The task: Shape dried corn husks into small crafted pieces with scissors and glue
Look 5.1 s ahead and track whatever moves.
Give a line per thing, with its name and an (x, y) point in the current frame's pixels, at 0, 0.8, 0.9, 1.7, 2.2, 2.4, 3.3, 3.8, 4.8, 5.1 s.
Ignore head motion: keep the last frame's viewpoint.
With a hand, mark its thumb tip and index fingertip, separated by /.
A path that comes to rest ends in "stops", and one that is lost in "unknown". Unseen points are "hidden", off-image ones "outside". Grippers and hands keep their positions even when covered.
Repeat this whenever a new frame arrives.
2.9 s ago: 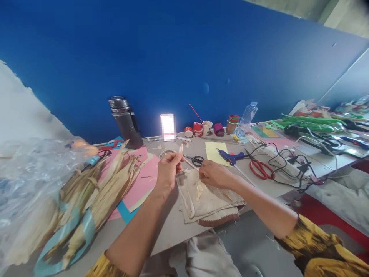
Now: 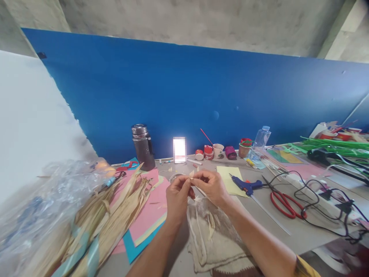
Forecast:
corn husk flower on thin stem: (191, 176) (193, 174) (193, 174) (198, 178) stops
left hand: (192, 178)/(192, 181) (195, 179)/(193, 183) (196, 181)/(193, 184) (199, 184)/(197, 187) (196, 182)/(196, 186) (196, 182)/(196, 186) (196, 181)/(196, 187) stops
right hand: (191, 180)/(191, 183) (195, 179)/(195, 183) (195, 180)/(196, 183) (198, 182)/(200, 183) (198, 181)/(197, 184) (198, 182)/(197, 183) (196, 182)/(194, 183) (205, 173)/(201, 182) (203, 175)/(204, 186) (202, 177)/(205, 187)

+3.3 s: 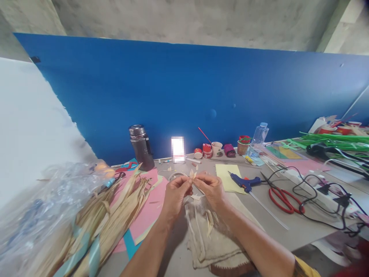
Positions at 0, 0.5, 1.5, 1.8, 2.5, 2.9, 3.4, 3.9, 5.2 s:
corn husk flower on thin stem: (193, 175) (194, 175) (195, 175) (194, 176) (198, 177) (201, 182) hidden hidden (188, 174)
blue hot glue gun: (244, 183) (244, 183) (244, 183) (244, 183) (244, 183) (244, 183) (244, 183) (244, 183) (240, 177)
left hand: (193, 180)/(193, 185) (191, 181)/(191, 186) (193, 181)/(192, 188) (192, 181)/(193, 187) (195, 183)/(194, 189) (199, 185)/(198, 191) unknown
right hand: (193, 180)/(191, 182) (202, 171)/(199, 181) (199, 174)/(201, 184) (199, 175)/(202, 185) (202, 170)/(199, 181) (201, 177)/(204, 184) (196, 178)/(198, 183) (197, 184)/(199, 188) (250, 184)/(238, 174)

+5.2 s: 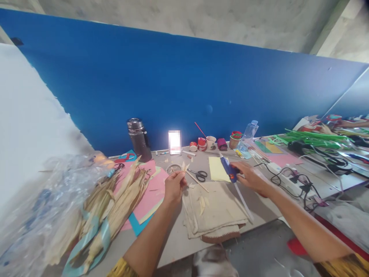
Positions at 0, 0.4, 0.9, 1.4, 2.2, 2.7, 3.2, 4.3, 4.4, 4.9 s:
corn husk flower on thin stem: (184, 167) (187, 168) (189, 168) (190, 169) (191, 171) (191, 171) (188, 169) stops
blue hot glue gun: (229, 169) (206, 185) (204, 187) (205, 187) (206, 189) (207, 189) (228, 172) stops
right hand: (237, 175)/(228, 166) (216, 187)/(206, 182) (214, 189)/(205, 184) (214, 188)/(205, 184) (216, 187)/(207, 185) (218, 188)/(207, 185) (237, 177)/(231, 174) (211, 205)/(208, 201) (211, 209)/(207, 204) (210, 202)/(209, 202)

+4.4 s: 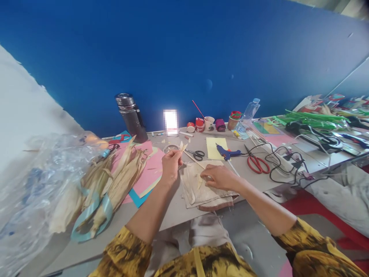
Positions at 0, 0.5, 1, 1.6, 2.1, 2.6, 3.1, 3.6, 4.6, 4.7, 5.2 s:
corn husk flower on thin stem: (183, 147) (184, 146) (190, 151) (189, 151) (180, 146) (180, 146) (181, 147) (181, 147) (184, 151) (185, 152) (176, 155)
small corn husk petal: hidden (203, 177) (193, 158) (193, 154) (203, 171) hidden hidden hidden hidden hidden hidden
left hand: (183, 154)/(181, 157) (184, 154)/(183, 156) (190, 157)/(187, 158) (190, 154)/(187, 156) (181, 152)/(179, 152) (182, 151)/(179, 153) (183, 152)/(181, 153) (183, 152)/(181, 153) (187, 156)/(184, 158) (188, 158)/(185, 160) (180, 162)/(176, 162)
right hand: (206, 185)/(203, 180) (206, 178)/(205, 178) (198, 158)/(197, 161) (195, 154)/(196, 158) (208, 172)/(206, 174) (202, 183)/(203, 183) (208, 175)/(208, 179) (205, 179)/(203, 179) (200, 163)/(199, 166) (197, 161)/(195, 162) (200, 162)/(198, 165)

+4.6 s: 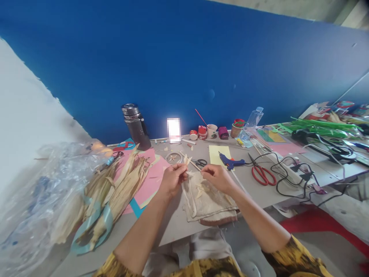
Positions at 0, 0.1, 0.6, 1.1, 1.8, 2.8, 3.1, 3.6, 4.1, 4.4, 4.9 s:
corn husk flower on thin stem: (187, 161) (188, 162) (179, 165) (165, 154) (167, 152) (167, 173) (166, 167) (169, 166) (179, 164) (182, 165) (183, 163)
left hand: (189, 166)/(186, 168) (190, 168)/(188, 170) (182, 172)/(178, 171) (167, 161)/(163, 162) (169, 159)/(164, 160) (169, 168)/(167, 170) (161, 169)/(163, 172) (168, 171)/(164, 171) (176, 170)/(172, 170) (180, 170)/(174, 171) (178, 176)/(177, 177)
right hand: (203, 174)/(201, 176) (200, 171)/(197, 172) (202, 173)/(201, 175) (205, 175)/(203, 179) (210, 166)/(208, 169) (215, 174)/(214, 177) (216, 175)/(215, 178) (208, 176)/(207, 179) (180, 172)/(180, 173) (180, 172)/(182, 175) (181, 171)/(185, 176)

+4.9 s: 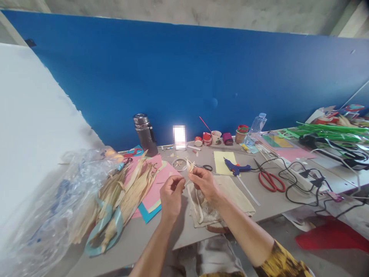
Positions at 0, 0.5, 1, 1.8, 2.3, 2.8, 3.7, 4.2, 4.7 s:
corn husk flower on thin stem: (190, 167) (187, 174) hidden hidden hidden hidden hidden hidden hidden
black-handled scissors: (206, 168) (206, 168) (206, 168) (206, 168) (206, 168) (206, 168) (203, 167) (208, 161) (199, 161)
small corn husk strip: (208, 194) (208, 194) (208, 194) (208, 194) (209, 196) (206, 191) (185, 166) (183, 166) (187, 169)
left hand: (185, 179)/(184, 181) (187, 180)/(183, 180) (175, 173)/(177, 175) (168, 171)/(171, 170) (185, 177)/(185, 179) unknown
right hand: (188, 174)/(191, 179) (186, 178)/(187, 183) (215, 178)/(212, 181) (218, 186)/(216, 189) (215, 195)/(216, 197) (210, 189)/(211, 194) (206, 170)/(207, 167) (208, 164)/(209, 164) (197, 166)/(198, 167)

